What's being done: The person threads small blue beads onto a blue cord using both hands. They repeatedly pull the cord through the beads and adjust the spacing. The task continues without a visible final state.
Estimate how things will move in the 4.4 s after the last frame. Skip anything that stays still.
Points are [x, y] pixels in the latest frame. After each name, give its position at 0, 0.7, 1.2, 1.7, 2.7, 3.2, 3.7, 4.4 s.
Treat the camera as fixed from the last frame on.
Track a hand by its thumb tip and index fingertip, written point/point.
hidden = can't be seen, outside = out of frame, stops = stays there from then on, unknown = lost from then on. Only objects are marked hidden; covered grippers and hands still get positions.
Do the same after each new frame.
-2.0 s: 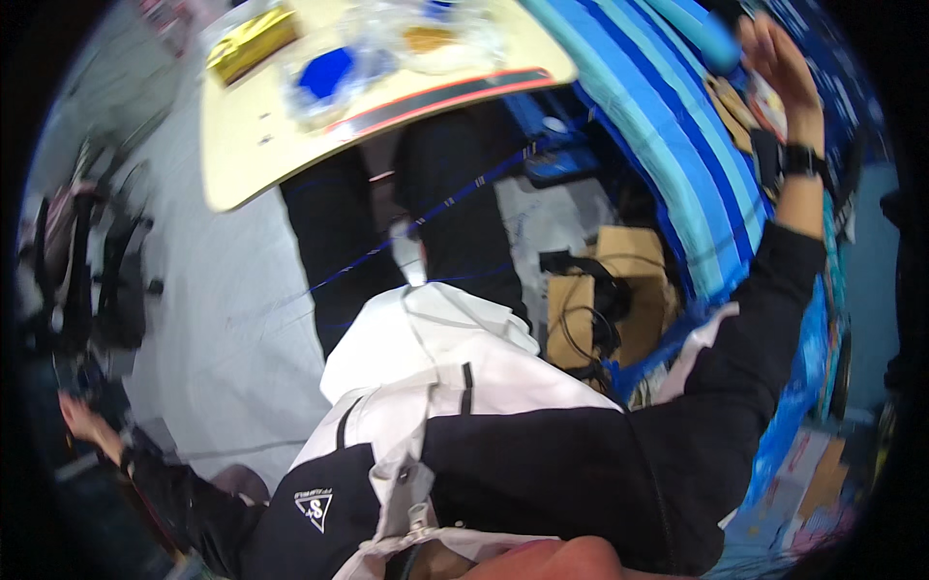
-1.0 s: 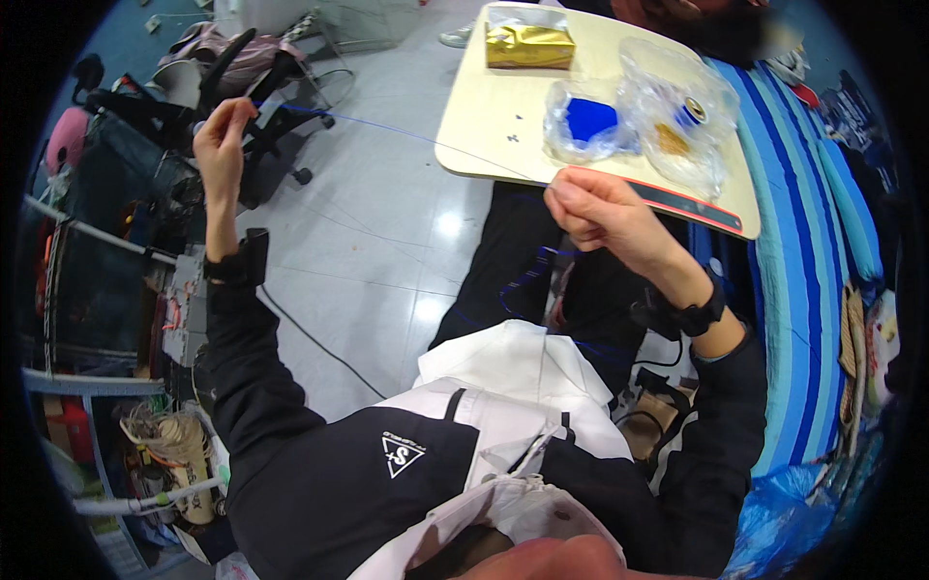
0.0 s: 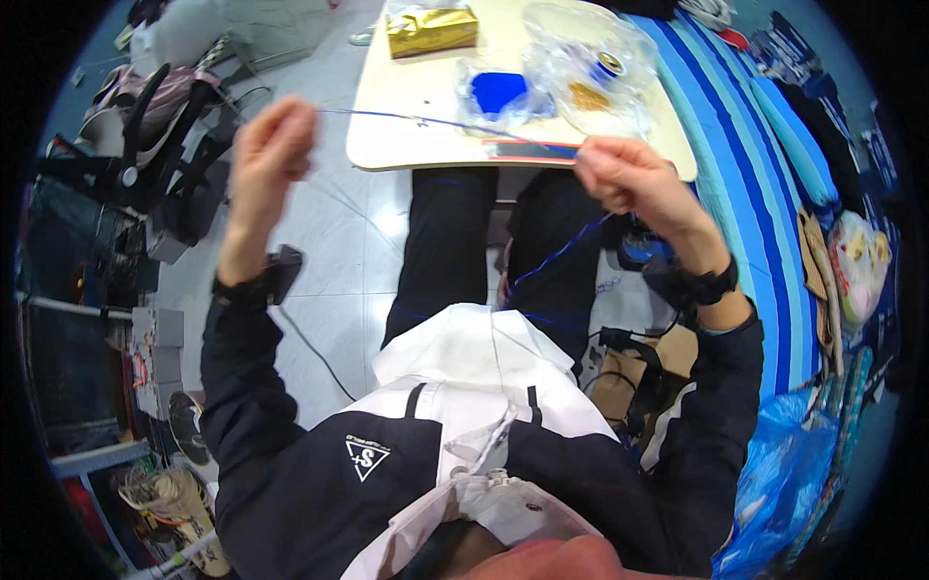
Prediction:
blue beaded cord with needle: [457, 125] [574, 320] [440, 3] [496, 8] [605, 225] [517, 197] [585, 262] [349, 230]
left hand: [298, 116]/[316, 105] [96, 212]/[100, 203] [115, 267]/[116, 269] [121, 277]/[123, 281] [123, 275]/[124, 280] [117, 276]/[117, 280] [101, 250]/[102, 248] [243, 162]/[250, 147]
right hand: [587, 152]/[591, 186] [842, 202]/[828, 182] unknown

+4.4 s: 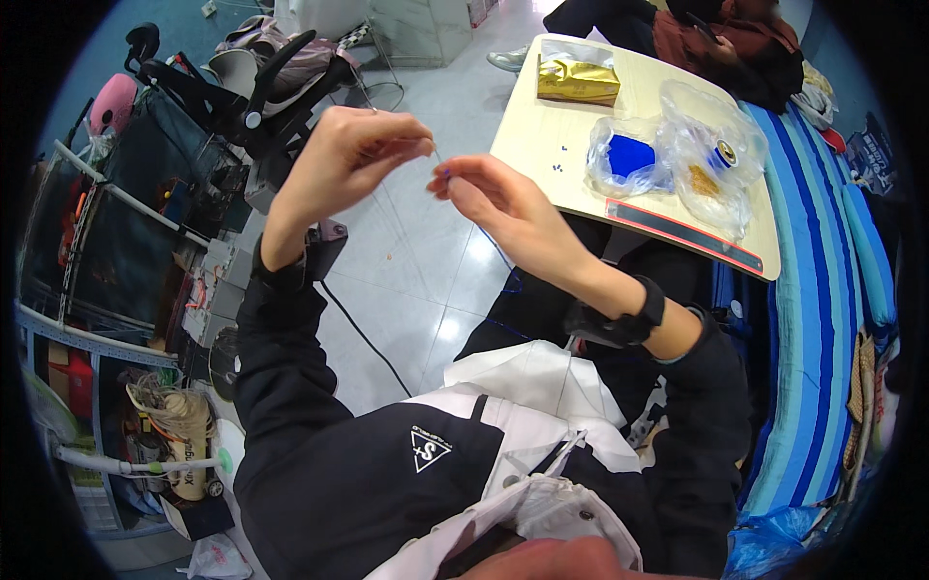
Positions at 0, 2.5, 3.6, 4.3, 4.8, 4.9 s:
blue beaded cord with needle: [491, 242] [523, 308] [552, 246] [578, 275] [572, 169] [670, 305]
left hand: [410, 148]/[421, 138] [385, 87]/[399, 71] [416, 94]/[424, 124] [539, 191]/[556, 178] [398, 117]/[433, 102] [284, 92]/[308, 66]
right hand: [463, 193]/[445, 189] [652, 257]/[640, 219] [617, 340]/[600, 338] [599, 285]/[599, 316] [762, 298]/[759, 320] [859, 307]/[850, 320]

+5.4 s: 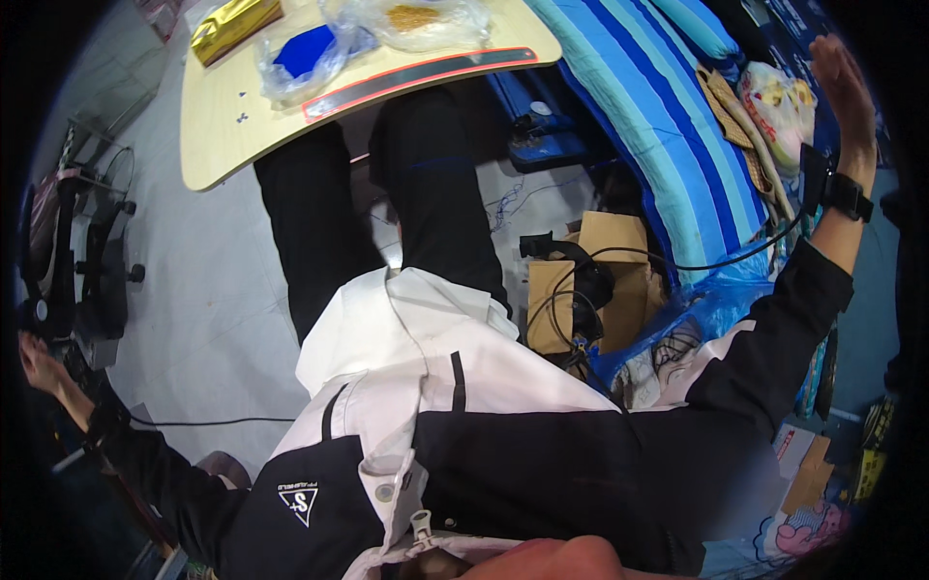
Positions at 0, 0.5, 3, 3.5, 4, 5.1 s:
blue beaded cord with needle: [443, 159] [629, 156] [151, 221] [255, 269] [97, 191] [446, 256]

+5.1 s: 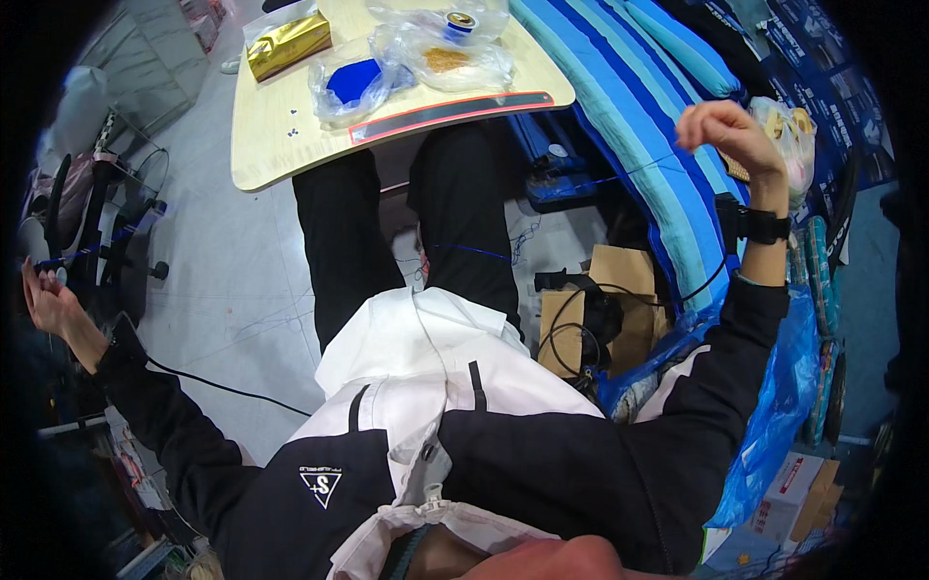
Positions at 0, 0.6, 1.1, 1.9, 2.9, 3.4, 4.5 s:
blue beaded cord with needle: [472, 251] [305, 188] [368, 226] [392, 107] [379, 107] [375, 102] [366, 96]
right hand: [703, 121]/[687, 138] [331, 214]/[333, 233] [374, 189]/[363, 170] [406, 106]/[402, 104] [396, 116]/[398, 112] [392, 114]/[394, 110] [380, 106]/[382, 102]

